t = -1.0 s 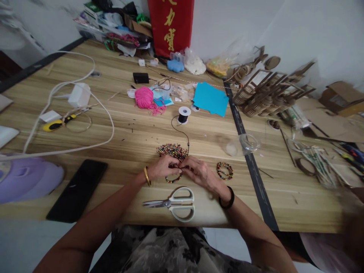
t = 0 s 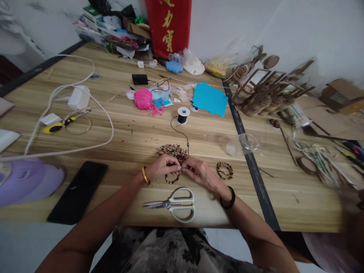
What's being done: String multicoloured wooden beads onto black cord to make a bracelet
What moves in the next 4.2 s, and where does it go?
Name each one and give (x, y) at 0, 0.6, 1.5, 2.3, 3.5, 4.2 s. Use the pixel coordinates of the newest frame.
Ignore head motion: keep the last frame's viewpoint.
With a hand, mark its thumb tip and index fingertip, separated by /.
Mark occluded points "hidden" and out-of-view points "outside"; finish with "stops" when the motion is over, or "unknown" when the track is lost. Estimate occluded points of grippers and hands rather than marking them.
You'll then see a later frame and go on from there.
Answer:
multicoloured bead bracelet on black cord: (172, 175) (171, 175) (170, 176) (179, 171) (181, 169) (181, 168)
right hand: (183, 170)/(183, 172) (181, 173)/(183, 175) (178, 179)/(180, 182) (181, 169)/(182, 169) (185, 166)/(186, 168) (187, 164)/(187, 167)

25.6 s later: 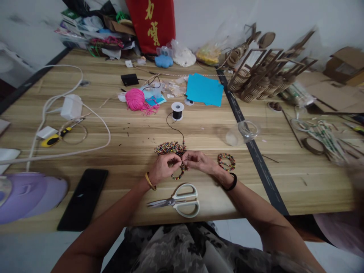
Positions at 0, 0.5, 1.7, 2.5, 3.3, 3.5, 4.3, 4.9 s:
left hand: (180, 162)/(181, 164) (182, 162)/(183, 164) (183, 164)/(183, 165) (181, 165)/(181, 166) (184, 164)/(182, 166) (184, 167)/(182, 167) (183, 169)/(179, 168) (185, 167)/(180, 169)

